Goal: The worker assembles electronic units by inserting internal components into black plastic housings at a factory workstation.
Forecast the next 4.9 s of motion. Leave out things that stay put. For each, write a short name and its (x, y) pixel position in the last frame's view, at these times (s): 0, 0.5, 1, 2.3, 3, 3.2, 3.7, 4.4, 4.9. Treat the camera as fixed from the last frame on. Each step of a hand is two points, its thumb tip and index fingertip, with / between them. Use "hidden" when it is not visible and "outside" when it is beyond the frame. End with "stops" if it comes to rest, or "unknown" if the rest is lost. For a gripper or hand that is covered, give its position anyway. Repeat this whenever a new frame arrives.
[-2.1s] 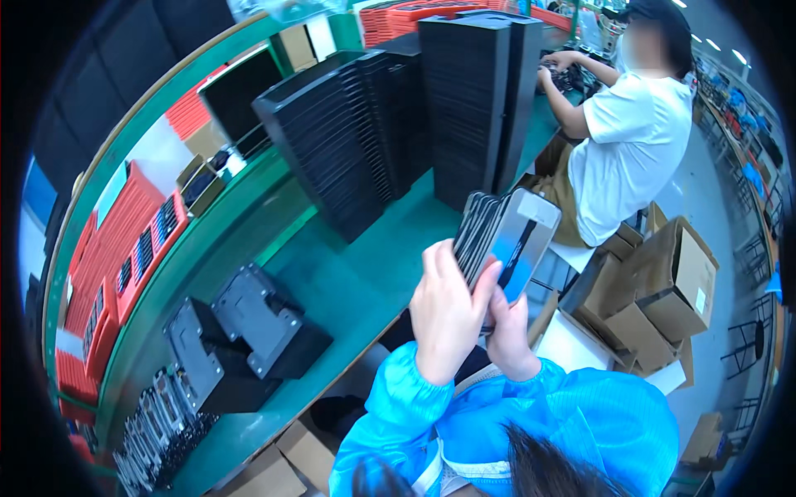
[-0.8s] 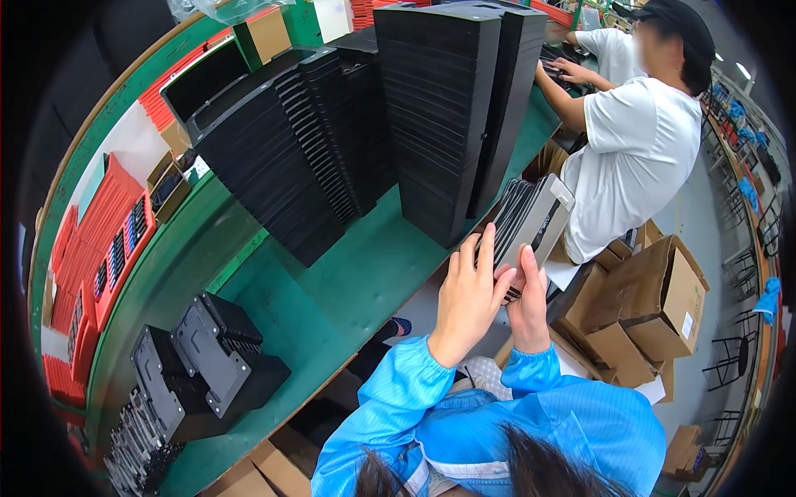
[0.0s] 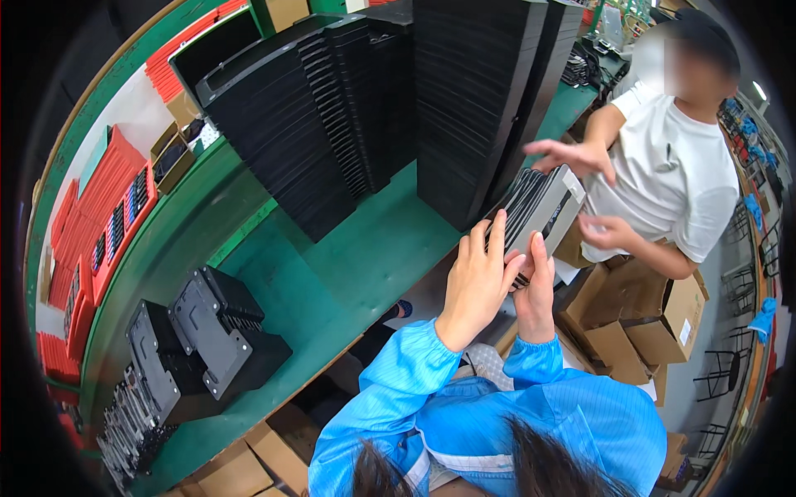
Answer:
stack of phone screen panels: (540, 216) (552, 197) hidden hidden hidden hidden hidden hidden hidden
stack of phone screen panels: hidden hidden hidden hidden hidden hidden (273, 481) (295, 471) (326, 428)
cardboard box with taped flaps: (249, 467) (249, 467) (249, 467) (296, 495) (288, 488) stops
left hand: (517, 258)/(500, 213) (533, 259)/(505, 213) (468, 386)/(458, 381) outside outside outside outside (293, 495)/outside (302, 467)/(280, 449)
right hand: (538, 237)/(525, 225) (625, 213)/(602, 190) (454, 277)/(451, 279) (250, 472)/(246, 471) (261, 489)/(252, 482) outside/(257, 492) (264, 475)/(263, 463) (292, 460)/(297, 446) (383, 420)/(373, 385)

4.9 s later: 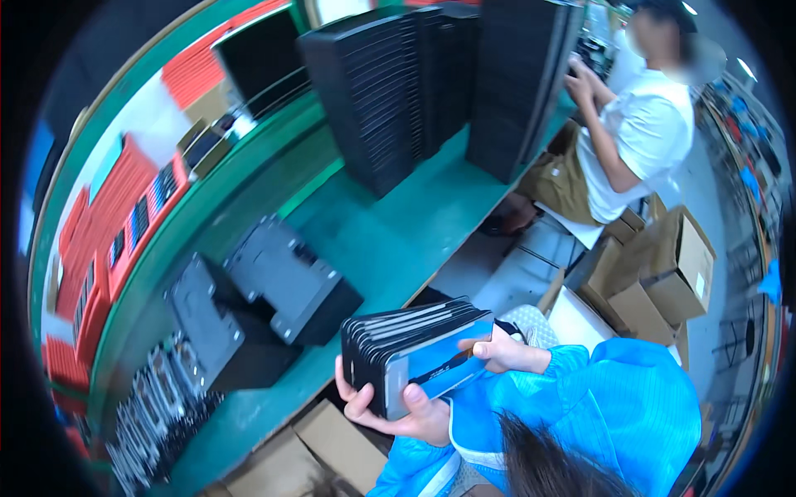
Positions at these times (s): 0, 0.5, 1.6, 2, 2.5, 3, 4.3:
stack of phone screen panels: (417, 357) (546, 214) (588, 155) (587, 145) (598, 167) (579, 149) (586, 149)
left hand: (412, 384)/(370, 384) (506, 265)/(484, 239) (460, 289)/(462, 294) (293, 421)/(261, 424) (361, 469)/(332, 483) (342, 404)/(320, 383) (432, 272)/(423, 240)
right hand: (469, 346)/(447, 322) (581, 236)/(556, 229) (603, 174)/(596, 168) (606, 163)/(587, 155) (603, 170)/(589, 163) (597, 170)/(581, 161) (604, 172)/(578, 165)

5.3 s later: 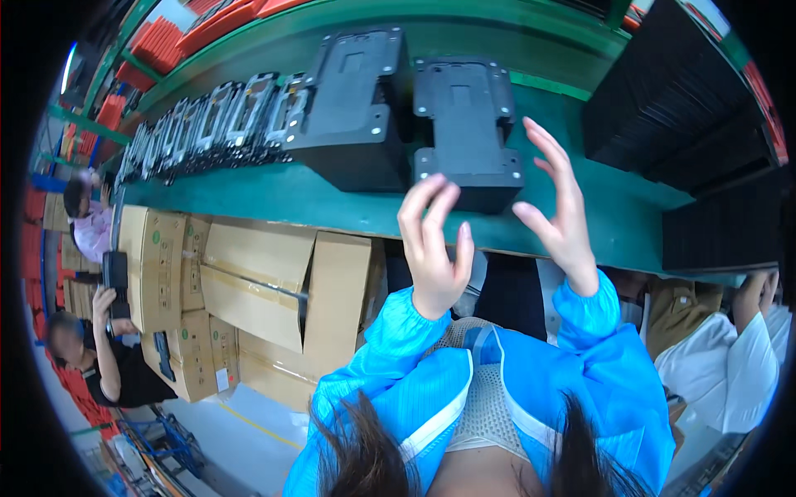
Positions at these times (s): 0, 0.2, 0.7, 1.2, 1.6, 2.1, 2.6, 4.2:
black plastic tray plate: (466, 122) (466, 122) (462, 125) (467, 132) (463, 132) (462, 127) (569, 165) hidden
left hand: (473, 232)/(472, 201) (449, 204)/(412, 164) (442, 177)/(427, 143) (438, 196)/(412, 158) (449, 201)/(407, 154) (439, 191)/(407, 156) (449, 191)/(416, 150) (368, 165)/(368, 114)
right hand: (522, 195)/(534, 146) (484, 193)/(484, 160) (483, 194)/(484, 174) (486, 214)/(497, 185) (463, 215)/(468, 163) (434, 207)/(422, 155) (549, 224)/(560, 181) unknown

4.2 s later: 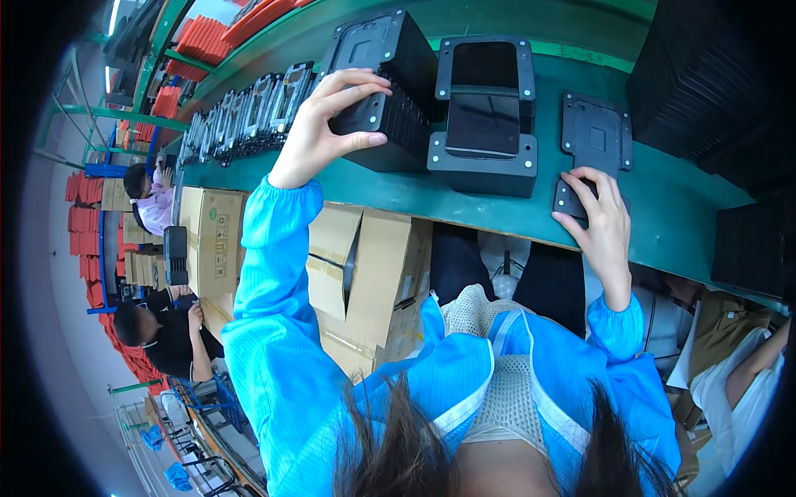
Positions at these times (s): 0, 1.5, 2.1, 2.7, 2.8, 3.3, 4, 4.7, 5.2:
short stack of black trays: (485, 139) (485, 139) (485, 139) (485, 139) (485, 139) (485, 139) (485, 139) (483, 138) (506, 142)
black plastic tray plate: hidden (554, 53) (357, 63) (350, 67) stops
black plastic tray plate: (484, 112) (484, 112) (484, 112) (484, 112) (484, 112) (484, 112) (484, 112) (483, 113) (502, 115)
phone screen with metal frame: (484, 99) (484, 99) (484, 99) (484, 99) (484, 99) (484, 99) (484, 99) (484, 99) (501, 104)
left hand: (385, 147)/(385, 97) (348, 149)/(317, 120) (296, 157)/(269, 130) (353, 112)/(353, 87) (349, 111)/(347, 88) (354, 106)/(352, 83) (378, 89)/(374, 81) (381, 74)/(366, 82) (507, 185)/(507, 140)

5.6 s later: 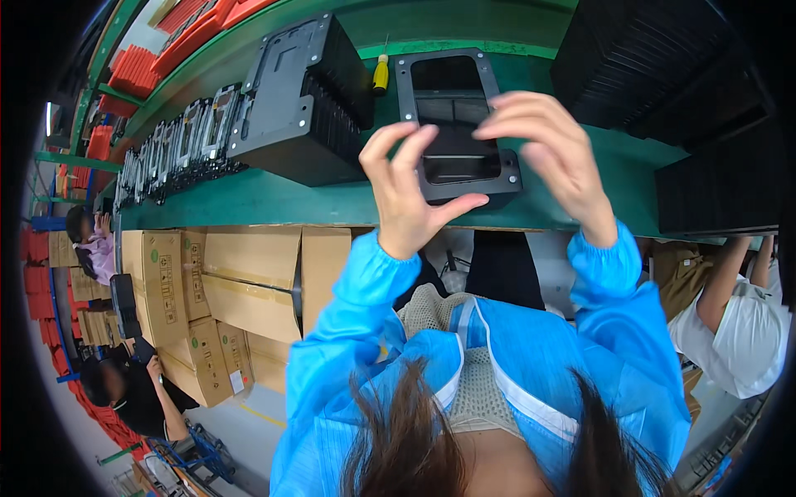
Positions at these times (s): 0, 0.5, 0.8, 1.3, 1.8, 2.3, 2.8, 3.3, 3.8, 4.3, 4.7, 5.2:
short stack of black trays: (458, 143) (460, 161) stops
black plastic tray plate: (454, 124) (456, 132) (456, 132) (456, 132) (455, 107) (451, 111) (453, 111) (399, 71) (267, 62) (274, 78) (289, 77) (290, 63)
phone screen with metal frame: (453, 117) (455, 118) (454, 120) (458, 107) (554, 155) (531, 131) stops
left hand: (483, 191)/(438, 130) (468, 199)/(407, 150) (464, 197)/(408, 157) (470, 197)/(423, 153) (505, 191)/(501, 137) (512, 199)/(504, 148) (515, 197)/(508, 142) (420, 147)/(415, 75) (294, 77)/(276, 46) (331, 102)/(313, 67) (346, 113)/(331, 73) (326, 94)/(311, 55)
right hand: (515, 147)/(498, 122) (415, 148)/(421, 146) (416, 144)/(429, 144) (460, 135)/(450, 129) (564, 178)/(548, 154) (512, 201)/(513, 147) (501, 199)/(514, 138) (519, 180)/(524, 115) (536, 172)/(531, 126) (449, 141)/(432, 133) (428, 154)/(436, 149) (429, 155)/(435, 150)

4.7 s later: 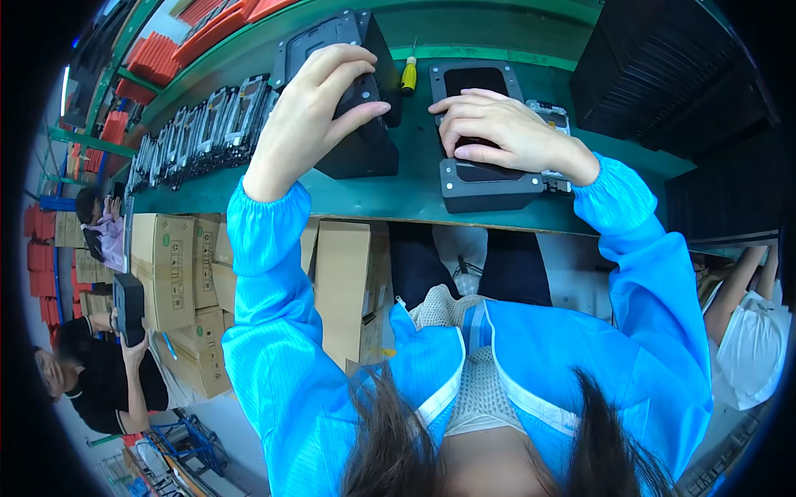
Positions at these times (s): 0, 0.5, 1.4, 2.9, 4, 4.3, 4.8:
black plastic tray plate: (326, 68) (327, 55) (298, 61) (316, 71) (316, 71) (324, 69) (315, 75)
phone screen with metal frame: (483, 124) (483, 124) (486, 122) (491, 111) (523, 139) stops
left hand: (382, 106)/(370, 67) (364, 87)/(352, 48) (323, 86)/(322, 56) (482, 200)/(455, 159) (266, 164)/(251, 147) (258, 133)/(267, 112) (267, 136)/(268, 115)
right hand: (455, 153)/(462, 149) (455, 154)/(460, 150) (458, 157)/(461, 151) (484, 137)/(471, 135) (491, 127)/(466, 98) (363, 100)/(353, 67) (350, 110)/(342, 75)

